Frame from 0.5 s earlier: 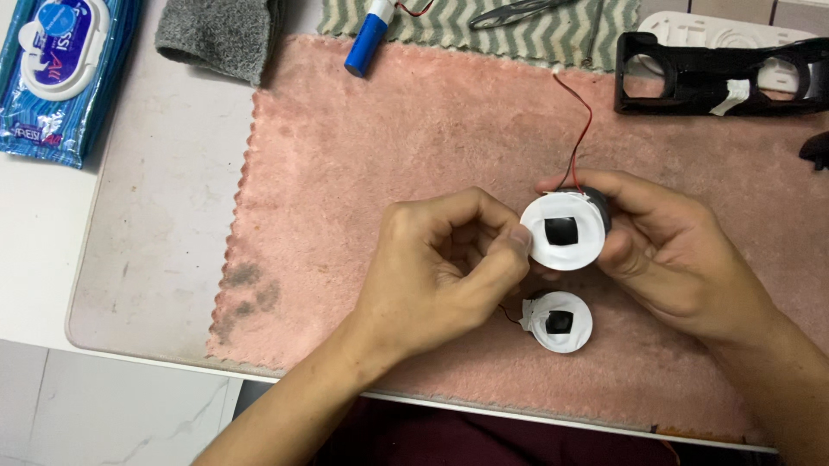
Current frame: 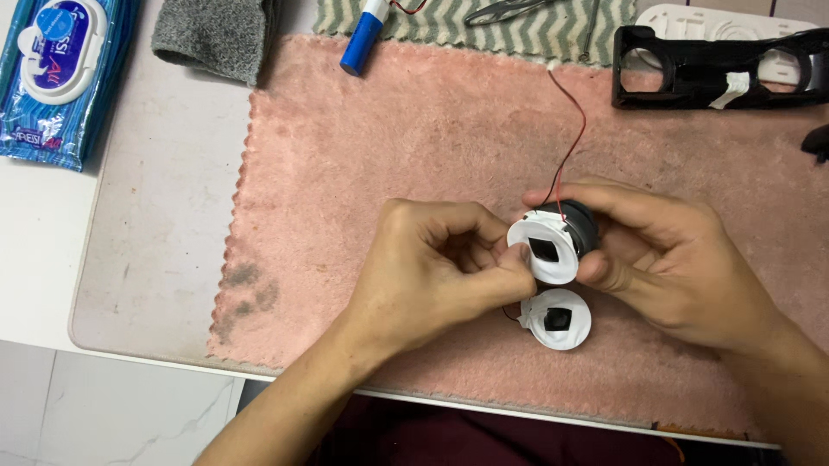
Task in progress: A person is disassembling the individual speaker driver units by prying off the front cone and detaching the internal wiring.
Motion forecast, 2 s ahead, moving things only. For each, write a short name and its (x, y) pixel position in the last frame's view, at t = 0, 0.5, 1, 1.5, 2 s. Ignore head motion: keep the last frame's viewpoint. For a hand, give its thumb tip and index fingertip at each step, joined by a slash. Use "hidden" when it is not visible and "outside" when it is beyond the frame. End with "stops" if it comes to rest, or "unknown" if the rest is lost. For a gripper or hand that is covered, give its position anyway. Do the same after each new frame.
speaker driver with white cone and red wire: (551, 242) (568, 231) (553, 242) (565, 238) (556, 253)
left hand: (528, 267)/(514, 277) (545, 270)/(529, 246) (535, 266)/(510, 254) (539, 258)/(542, 226) (537, 267)/(530, 257)
right hand: (580, 275)/(542, 202) (607, 237)/(549, 194) (589, 245)/(533, 221) (616, 214)/(538, 229) (597, 229)/(526, 206)

